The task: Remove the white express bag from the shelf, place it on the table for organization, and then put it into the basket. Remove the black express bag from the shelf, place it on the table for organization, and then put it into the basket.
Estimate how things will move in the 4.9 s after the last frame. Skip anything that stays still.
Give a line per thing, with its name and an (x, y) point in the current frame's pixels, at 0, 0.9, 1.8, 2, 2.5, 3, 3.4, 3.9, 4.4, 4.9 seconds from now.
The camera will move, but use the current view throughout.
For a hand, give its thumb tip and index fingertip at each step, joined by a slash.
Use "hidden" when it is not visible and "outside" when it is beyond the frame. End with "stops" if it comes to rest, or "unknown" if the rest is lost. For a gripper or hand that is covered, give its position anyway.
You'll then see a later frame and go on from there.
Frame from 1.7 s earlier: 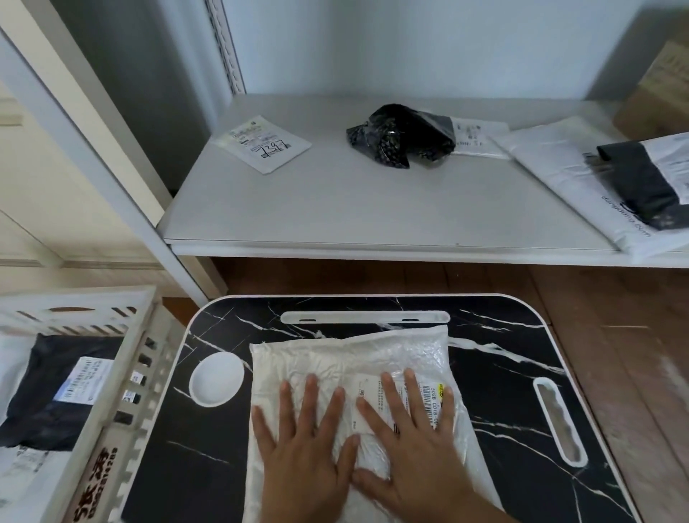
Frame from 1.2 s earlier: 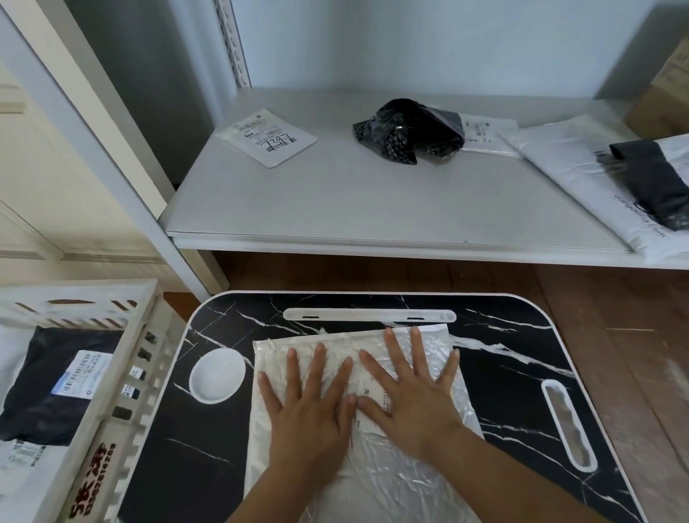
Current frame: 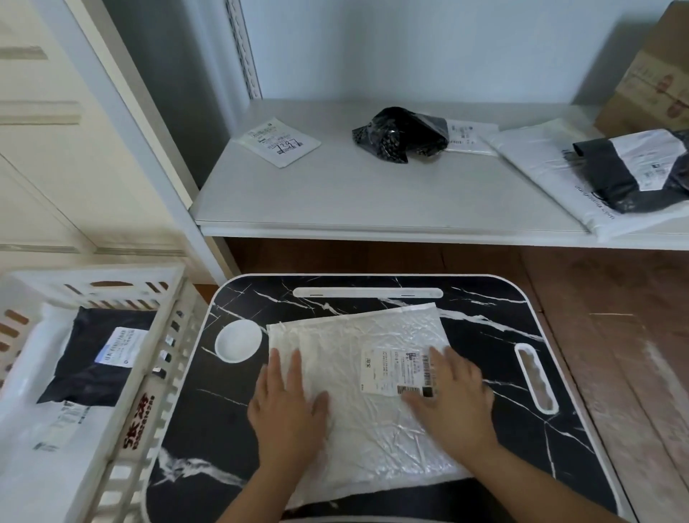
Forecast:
white express bag with yellow sticker: (366, 399) outside (21, 481) (58, 464) (68, 486) (31, 484) (67, 434) stops
small matte black express bag: (637, 169) (637, 169) (637, 169) (637, 169) (637, 169) (637, 169) (637, 169) (637, 169) (629, 175) (590, 180)
white dangdang.com express bag: (562, 175) (562, 175) (562, 175) (562, 175) (562, 175) (562, 175) (562, 175) (562, 175) (562, 175) (520, 163)
left hand: (326, 387)/(293, 345) outside outside outside/(58, 471) outside/(50, 491) (51, 489)/(46, 450) (144, 303)/(133, 278) (378, 243)/(372, 218) (472, 243)/(465, 225) (514, 207)/(486, 223)
right hand: (400, 385)/(429, 342) (140, 314)/(140, 305) (57, 488)/(97, 420) outside/(76, 491) outside/(82, 510) (82, 442)/(95, 416) (225, 284)/(239, 255) (521, 229)/(533, 195) (585, 238)/(601, 205) (567, 251)/(581, 234)

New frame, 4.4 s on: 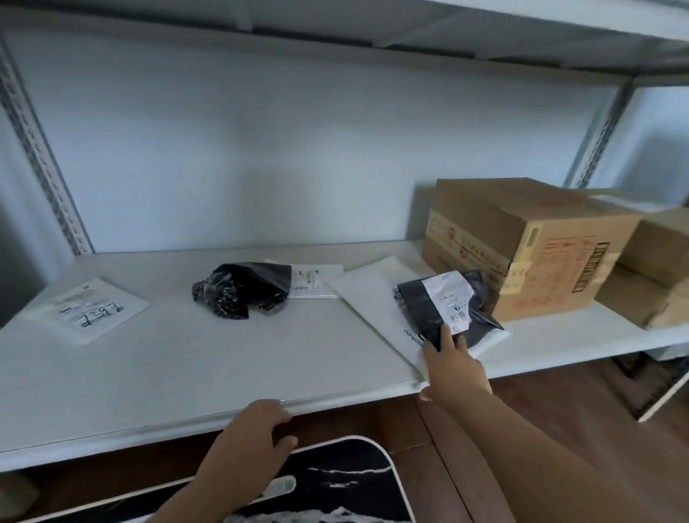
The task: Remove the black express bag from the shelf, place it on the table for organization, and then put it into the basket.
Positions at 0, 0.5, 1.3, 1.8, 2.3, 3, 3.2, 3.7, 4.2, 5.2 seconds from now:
small matte black express bag: (449, 306) (414, 327) outside outside outside outside outside outside outside outside
white dangdang.com express bag: (390, 305) (345, 318) outside outside outside stops
left hand: (298, 428)/(296, 400) (325, 387)/(313, 398) outside outside outside outside outside outside outside outside
right hand: (422, 384)/(429, 346) (397, 419)/(401, 402) outside outside outside outside outside outside outside outside

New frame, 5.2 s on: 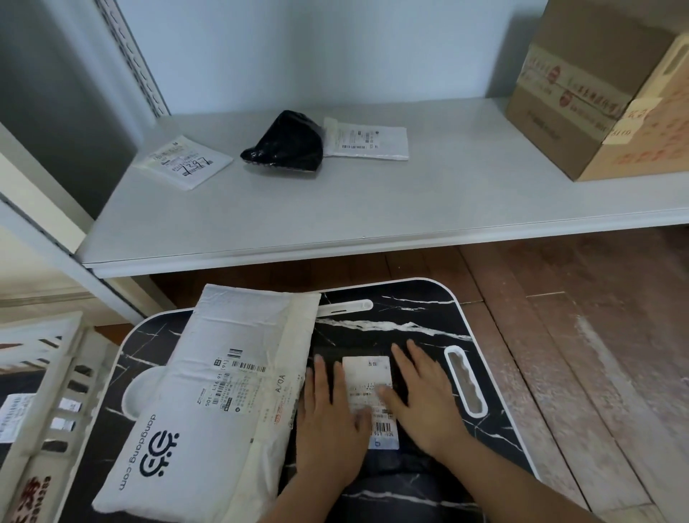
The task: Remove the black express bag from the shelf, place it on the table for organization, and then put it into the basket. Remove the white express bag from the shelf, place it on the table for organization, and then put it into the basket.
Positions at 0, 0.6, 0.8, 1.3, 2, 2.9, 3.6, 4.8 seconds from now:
small matte black express bag: (368, 405) (337, 418) (196, 399) outside outside outside outside outside
white dangdang.com express bag: (215, 401) (215, 401) (215, 401) (215, 401) (215, 401) (215, 401) (224, 401) (299, 428)
left hand: (364, 401)/(336, 360) (322, 415)/(321, 399) (198, 374)/(198, 363) outside outside (85, 517)/(81, 479) (100, 373)/(96, 358) (261, 404)/(242, 353)
right hand: (375, 382)/(396, 339) (370, 388)/(387, 391) (267, 384)/(270, 373) outside outside outside (242, 365)/(293, 334) (317, 418)/(335, 378)

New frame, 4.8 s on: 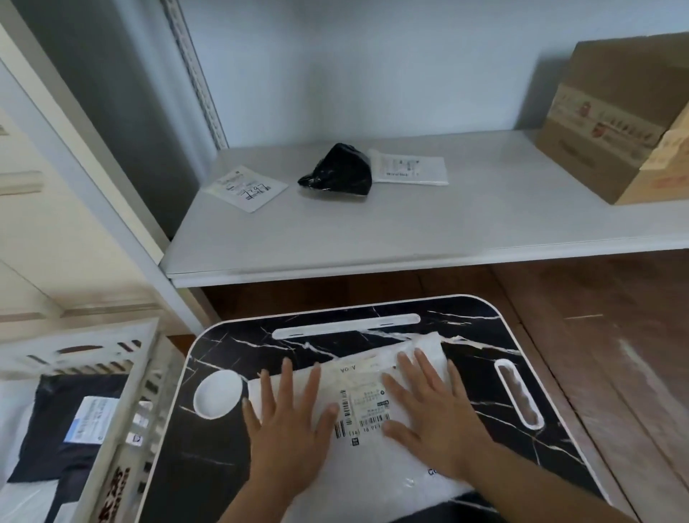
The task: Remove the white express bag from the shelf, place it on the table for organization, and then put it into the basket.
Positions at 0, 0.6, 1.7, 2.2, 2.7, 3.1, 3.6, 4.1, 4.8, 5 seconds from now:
white dangdang.com express bag: (361, 431) (365, 432) (359, 439) (360, 442) (105, 402) outside outside outside outside (26, 490)
left hand: (336, 400)/(312, 355) (367, 430)/(345, 399) (330, 434)/(315, 407) (294, 445)/(238, 455) (43, 412)/(54, 392) outside outside outside outside (17, 506)/outside
right hand: (381, 419)/(391, 385) (374, 436)/(383, 386) (357, 421)/(357, 373) (372, 480)/(371, 395) (210, 433)/(258, 372) (64, 400)/(48, 384) (57, 446)/(36, 443) (81, 491)/(60, 438) (50, 484)/(68, 466) (106, 413)/(111, 388)

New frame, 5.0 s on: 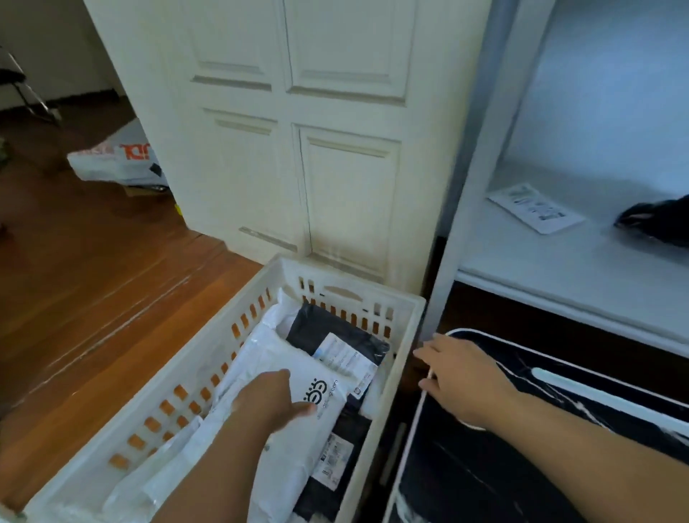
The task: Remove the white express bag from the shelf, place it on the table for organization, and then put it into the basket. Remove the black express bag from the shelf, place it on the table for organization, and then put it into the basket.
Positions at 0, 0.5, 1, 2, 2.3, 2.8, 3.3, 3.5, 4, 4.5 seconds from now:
glossy black bubble express bag: (659, 220) (659, 220) (659, 220) outside outside outside outside outside outside outside
left hand: (317, 403)/(290, 366) (627, 333)/(587, 295) (636, 321)/(638, 290) outside/(671, 349) outside (557, 426)/(561, 425) (605, 423)/(613, 429) (586, 416)/(595, 423) (658, 441)/(607, 391) outside/(623, 485)
right hand: (414, 371)/(409, 348) outside outside outside outside outside outside outside outside outside/(674, 485)

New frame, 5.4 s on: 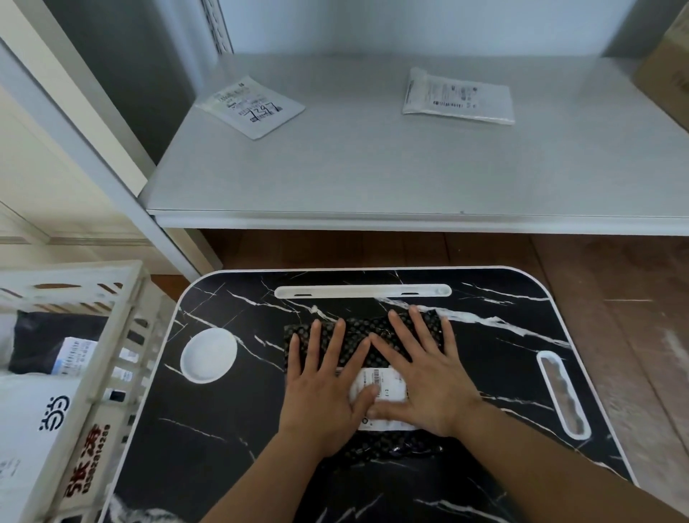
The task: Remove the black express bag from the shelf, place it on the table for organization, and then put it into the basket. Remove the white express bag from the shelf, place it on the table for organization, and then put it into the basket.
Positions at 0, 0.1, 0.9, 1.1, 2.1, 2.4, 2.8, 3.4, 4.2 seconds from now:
glossy black bubble express bag: (374, 388) (377, 388) (255, 341) (97, 346) (42, 367) (51, 370) (34, 357) (34, 357) hidden
left hand: (373, 383)/(360, 348) (369, 378)/(356, 339) (184, 386)/(183, 374) outside (93, 377)/(52, 355) (96, 377)/(63, 355) (47, 371)/(21, 351) (187, 188)/(194, 179) (287, 143)/(271, 128)
right hand: (364, 406)/(371, 331) (372, 406)/(376, 323) (303, 280)/(313, 278) (162, 275)/(179, 278) outside/(42, 341) (26, 400)/(76, 355) outside/(31, 340) (276, 224)/(292, 199) (326, 205)/(323, 189)

